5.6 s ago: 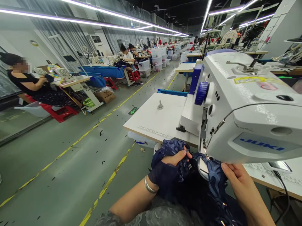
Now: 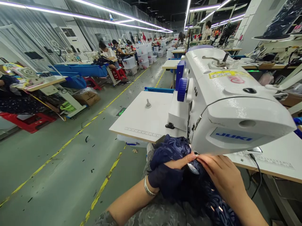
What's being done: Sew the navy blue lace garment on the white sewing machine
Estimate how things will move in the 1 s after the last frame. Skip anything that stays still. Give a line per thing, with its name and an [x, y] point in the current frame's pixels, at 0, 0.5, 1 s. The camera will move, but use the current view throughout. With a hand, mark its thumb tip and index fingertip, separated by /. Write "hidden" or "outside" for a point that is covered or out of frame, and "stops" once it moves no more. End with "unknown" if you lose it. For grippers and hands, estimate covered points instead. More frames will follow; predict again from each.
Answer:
left hand: [192, 169]/[197, 155] [194, 169]/[200, 156] [188, 154]/[190, 148]
right hand: [203, 161]/[199, 157] [209, 160]/[205, 156] [210, 159]/[202, 157]

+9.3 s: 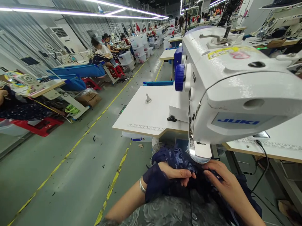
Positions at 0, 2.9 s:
navy blue lace garment: [196, 177] [197, 168]
left hand: [194, 172]/[196, 180] [196, 158]/[198, 143]
right hand: [204, 171]/[199, 167] [212, 146]/[212, 147]

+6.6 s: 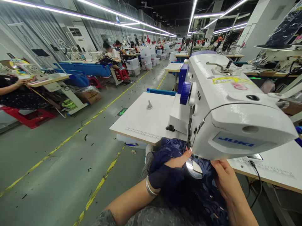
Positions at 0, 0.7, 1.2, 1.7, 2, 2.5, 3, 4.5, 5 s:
navy blue lace garment: [191, 181] [185, 180] [182, 181] [187, 182] [183, 184] [187, 194] [188, 195] hidden hidden
left hand: [194, 156]/[193, 151] [176, 146]/[181, 153] [172, 149]/[175, 163] [166, 145]/[170, 145] [161, 145]/[165, 149] [185, 184]/[185, 197] unknown
right hand: [210, 158]/[207, 151] [207, 159]/[205, 154] [207, 159]/[205, 152] [231, 195]/[230, 197] [233, 209]/[232, 209] [186, 184]/[181, 184] [192, 191]/[190, 189] unknown

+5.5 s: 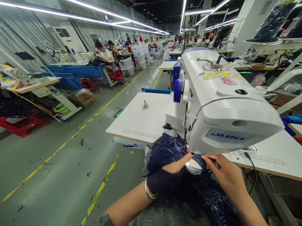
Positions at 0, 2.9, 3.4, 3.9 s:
right hand: [205, 158]/[203, 158] [205, 155]/[205, 162] [206, 155]/[208, 164] [207, 156]/[204, 156]

